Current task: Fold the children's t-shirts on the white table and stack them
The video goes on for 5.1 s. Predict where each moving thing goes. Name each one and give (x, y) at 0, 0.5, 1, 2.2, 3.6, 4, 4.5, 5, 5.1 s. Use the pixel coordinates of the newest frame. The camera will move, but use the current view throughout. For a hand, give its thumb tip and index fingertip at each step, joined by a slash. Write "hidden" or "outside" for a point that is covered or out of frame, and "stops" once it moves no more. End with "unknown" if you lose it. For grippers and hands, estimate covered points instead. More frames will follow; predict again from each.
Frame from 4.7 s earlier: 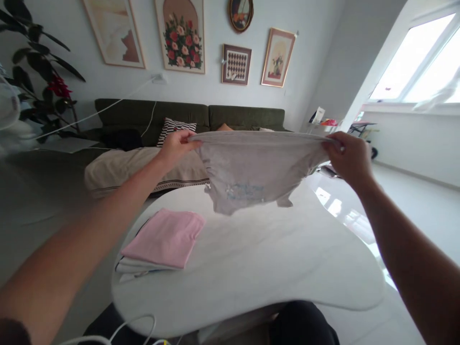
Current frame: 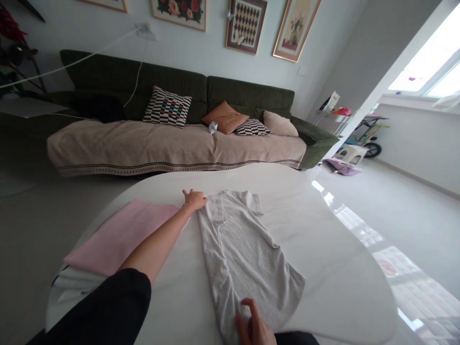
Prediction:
light grey t-shirt with blue print: (246, 257) (248, 253) (247, 249) (241, 244) (237, 264) (235, 261) (233, 254) (235, 261) (230, 254)
left hand: (204, 200)/(204, 201) (202, 200)/(203, 201) (198, 199)/(199, 198) (219, 218)/(220, 207) (216, 203)/(215, 206) (210, 210)/(208, 203) (239, 212)/(230, 198) (252, 249)/(244, 230) (257, 298)/(251, 265)

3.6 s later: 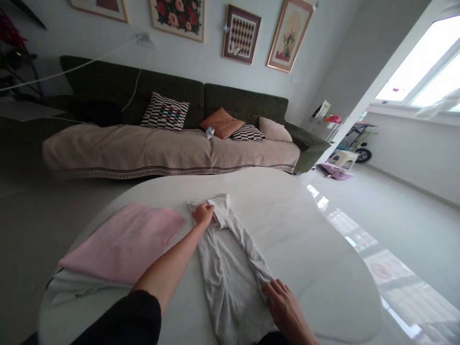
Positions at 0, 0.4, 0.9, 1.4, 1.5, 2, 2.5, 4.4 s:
light grey t-shirt with blue print: (231, 265) (229, 263) (228, 254) (231, 262) (227, 257) (216, 302) outside (209, 272)
left hand: (212, 206)/(211, 210) (206, 213)/(205, 206) (234, 215)/(226, 202) (246, 250)/(239, 232) (250, 298)/(245, 266) outside/(211, 335) outside (196, 231)/(195, 227)

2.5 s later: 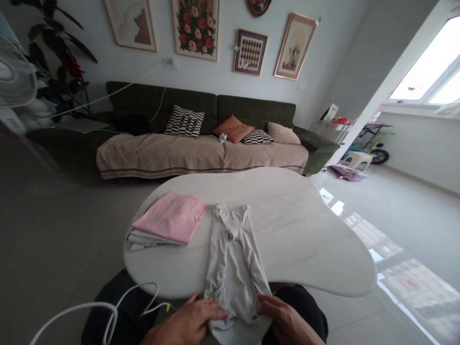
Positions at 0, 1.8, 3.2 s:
light grey t-shirt with blue print: (236, 261) (233, 234) (240, 237)
left hand: (203, 325)/(230, 313) (218, 212)/(218, 209) (250, 277)/(255, 266)
right hand: (279, 324)/(255, 315) (245, 212)/(245, 212) (268, 241)/(258, 237)

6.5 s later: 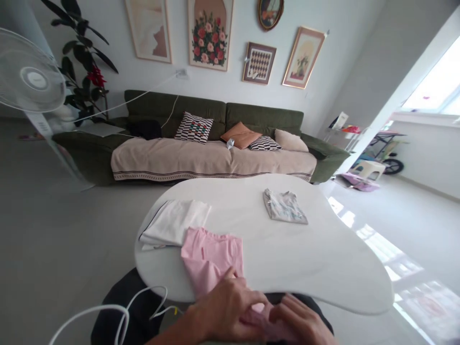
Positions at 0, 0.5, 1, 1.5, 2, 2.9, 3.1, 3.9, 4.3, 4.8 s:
pink t-shirt with colorful print: (214, 264) (300, 301) (273, 258) (248, 225) (246, 242) (253, 242) (253, 240) (251, 231) (250, 228) (251, 233)
left hand: (264, 338)/(268, 308) (237, 301)/(225, 302) (223, 163)/(225, 169) (222, 263)/(232, 257) (236, 258)/(239, 245) (236, 252)/(235, 234) (235, 252)/(236, 234) (238, 257)/(236, 236) (235, 258)/(235, 239) (238, 253)/(234, 232)
right hand: (277, 328)/(270, 327) (382, 330)/(361, 293) unknown

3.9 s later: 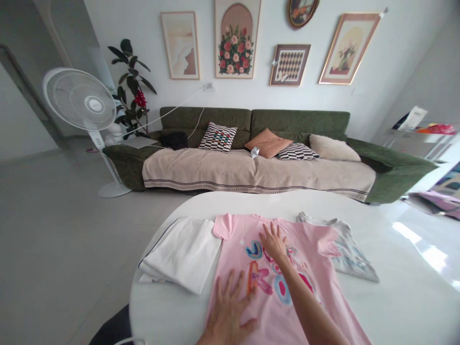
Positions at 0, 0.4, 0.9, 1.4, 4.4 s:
pink t-shirt with colorful print: (279, 283) (277, 273) (279, 287) (278, 303) (288, 308)
left hand: (257, 328)/(256, 288) (252, 323)/(254, 289) (257, 322)/(252, 281) (255, 319)/(253, 284) (246, 209)/(245, 199)
right hand: (261, 236)/(264, 228) (254, 225)/(261, 217) (262, 282)/(265, 263) (307, 311)/(314, 288) unknown

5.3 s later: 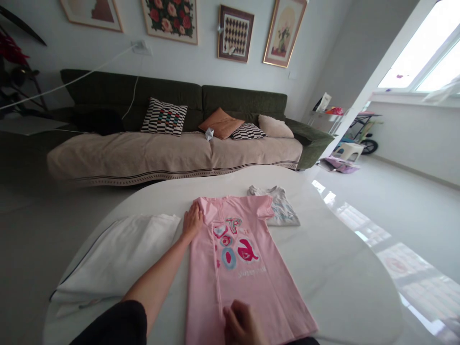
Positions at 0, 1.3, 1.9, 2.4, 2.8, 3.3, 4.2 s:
pink t-shirt with colorful print: (237, 265) (235, 256) (233, 256) (224, 261) (223, 267) (225, 267) (226, 276)
left hand: (201, 213)/(199, 204) (203, 213)/(197, 204) (207, 214)/(198, 203) (207, 214)/(198, 203) (206, 208)/(207, 205) (218, 207)/(216, 205) (238, 262)/(233, 240)

